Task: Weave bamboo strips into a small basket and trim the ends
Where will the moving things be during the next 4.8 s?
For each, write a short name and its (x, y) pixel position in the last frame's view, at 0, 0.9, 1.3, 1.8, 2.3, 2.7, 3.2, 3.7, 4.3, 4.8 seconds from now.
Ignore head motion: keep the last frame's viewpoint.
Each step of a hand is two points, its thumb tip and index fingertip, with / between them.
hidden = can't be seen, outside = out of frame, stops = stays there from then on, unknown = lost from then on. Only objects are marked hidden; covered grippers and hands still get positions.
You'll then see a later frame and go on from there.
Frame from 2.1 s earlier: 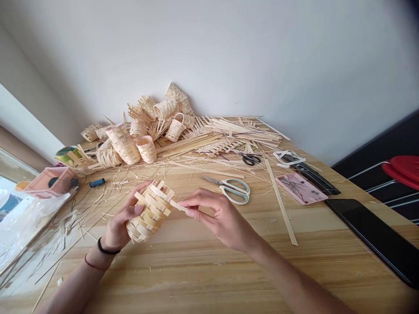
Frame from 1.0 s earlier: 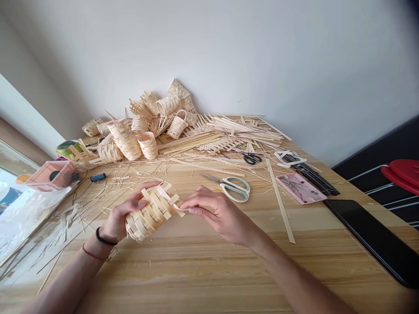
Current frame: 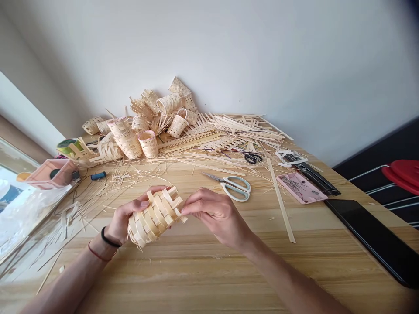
small unfinished woven bamboo basket: (155, 217) (154, 216) (160, 216) (171, 203) (168, 208) (168, 211) (169, 214) stops
left hand: (148, 205)/(169, 189) (146, 204)/(169, 187) (151, 199)/(173, 187) (158, 199)/(165, 183) (171, 216)/(173, 188) (174, 220)/(175, 191) (173, 221)/(178, 192) (170, 223)/(177, 197) stops
right hand: (189, 206)/(179, 217) (183, 210)/(180, 207) (187, 201)/(188, 198) (189, 197)/(187, 199) (188, 204)/(185, 200) (188, 202)/(188, 208) (192, 198)/(191, 206) (187, 211)/(192, 218) (187, 210)/(187, 218) (186, 214)/(186, 224)

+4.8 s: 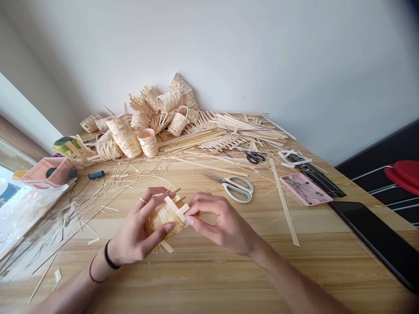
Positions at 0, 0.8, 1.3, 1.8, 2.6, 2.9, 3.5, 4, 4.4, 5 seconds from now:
small unfinished woven bamboo basket: (167, 217) (167, 209) (177, 204) (177, 209) (174, 210) (177, 211) (176, 207) (176, 201) (175, 202) (176, 204)
left hand: (170, 223)/(176, 196) (156, 200)/(160, 191) (178, 246)/(165, 183) (172, 229)/(171, 186) (177, 243)/(168, 188) (182, 237)/(174, 188) (172, 229)/(165, 185) (175, 237)/(154, 189) (174, 236)/(153, 185) (170, 229)/(158, 189)
right hand: (186, 217)/(187, 227) (172, 246)/(181, 182) (183, 229)/(182, 180) (182, 232)/(178, 185) (183, 232)/(176, 190) (181, 231)/(176, 190) (182, 236)/(185, 179) (186, 221)/(187, 184) (184, 221)/(184, 187) (184, 222)/(179, 198)

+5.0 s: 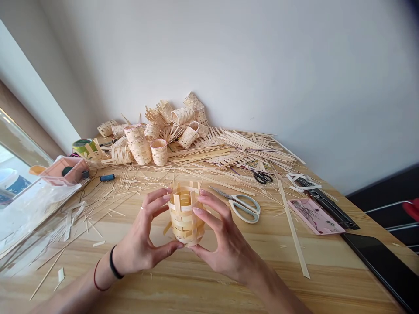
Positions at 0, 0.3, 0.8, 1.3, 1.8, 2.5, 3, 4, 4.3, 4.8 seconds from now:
left hand: (178, 240)/(172, 198) (178, 242)/(172, 202) (178, 238)/(172, 202) (175, 241)/(176, 203) (181, 248)/(174, 197) (183, 248)/(184, 197) (184, 251)/(185, 200) (182, 238)/(179, 199) (181, 237)/(179, 200) (179, 237)/(183, 203)
right hand: (192, 235)/(193, 209) (191, 235)/(193, 211) (187, 249)/(205, 195) (191, 286)/(200, 190) (192, 232)/(204, 186) (183, 248)/(184, 202) (181, 250)/(182, 208) (183, 241)/(188, 199) (187, 239)/(190, 200) (187, 245)/(193, 195)

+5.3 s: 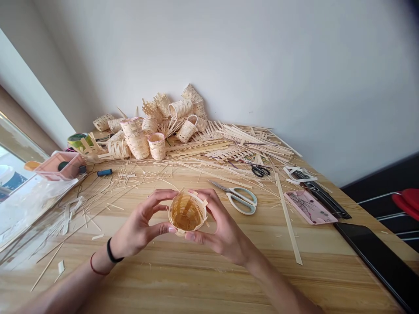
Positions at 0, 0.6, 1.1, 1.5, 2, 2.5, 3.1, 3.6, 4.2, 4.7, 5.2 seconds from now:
small unfinished woven bamboo basket: (187, 213) (188, 213) (188, 214) (188, 215) (184, 236) (181, 236) (180, 231) stops
left hand: (174, 226)/(177, 195) (176, 230)/(179, 194) (176, 231)/(182, 196) (180, 246)/(183, 195) (178, 257)/(186, 206) (184, 266)/(194, 213) (180, 258)/(187, 214) (180, 261)/(188, 216) (180, 262)/(187, 214) stops
right hand: (183, 235)/(187, 194) (184, 237)/(187, 194) (185, 237)/(186, 195) (183, 240)/(191, 187) (205, 205)/(187, 204) (193, 216)/(191, 211) (197, 210)/(199, 214) (196, 211)/(198, 215) (197, 212)/(192, 215) (195, 212)/(187, 213) (196, 214)/(184, 213)

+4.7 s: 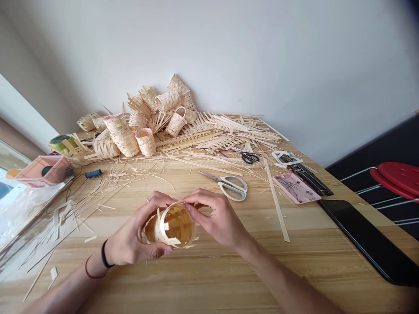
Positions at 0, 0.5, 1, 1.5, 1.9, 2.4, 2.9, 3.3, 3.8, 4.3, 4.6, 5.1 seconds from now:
small unfinished woven bamboo basket: (170, 226) (170, 226) (170, 223) (169, 220) (175, 237) (176, 241) (168, 204) (171, 203) (171, 204) stops
left hand: (172, 255)/(179, 207) (173, 257)/(179, 208) (170, 250)/(176, 202) (168, 248)/(173, 201) (173, 267)/(186, 217) (170, 267)/(188, 221) (169, 226)/(164, 190) (166, 221)/(166, 189) (166, 222)/(161, 192) (168, 226)/(168, 189) (163, 207)/(156, 181) (176, 244)/(162, 179)
right hand: (185, 205)/(177, 207) (185, 206)/(174, 207) (185, 205)/(174, 202) (182, 205)/(175, 200) (185, 209)/(178, 205) (183, 211)/(182, 212) (192, 193)/(180, 187) (176, 217)/(175, 186) (176, 220)/(174, 188) (176, 224)/(172, 188) (173, 233)/(186, 174) (174, 233)/(178, 184)

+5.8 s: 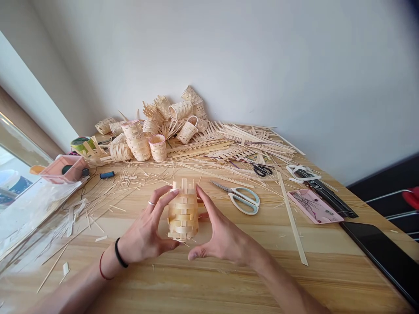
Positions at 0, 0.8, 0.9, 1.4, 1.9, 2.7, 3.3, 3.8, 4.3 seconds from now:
small unfinished woven bamboo basket: (183, 212) (183, 213) (183, 210) (167, 224) (170, 230) (168, 229) (166, 209) (169, 229) (169, 231)
flat bamboo strip: hidden hidden hidden hidden hidden (184, 157) (184, 133) (198, 179) (202, 179)
left hand: (177, 240)/(179, 191) (179, 245)/(173, 188) (178, 238)/(165, 181) (165, 203)/(173, 190) (168, 213)/(183, 203) (168, 212)/(185, 206) (172, 225)/(169, 186) (153, 240)/(177, 206) (152, 219)/(180, 205)
right hand: (185, 262)/(195, 185) (186, 242)/(194, 188) (185, 241)/(194, 186) (192, 231)/(186, 189) (183, 159)/(184, 155) (185, 156)/(187, 153) (193, 139)/(192, 141) (210, 182)/(204, 184) (203, 190)/(196, 193)

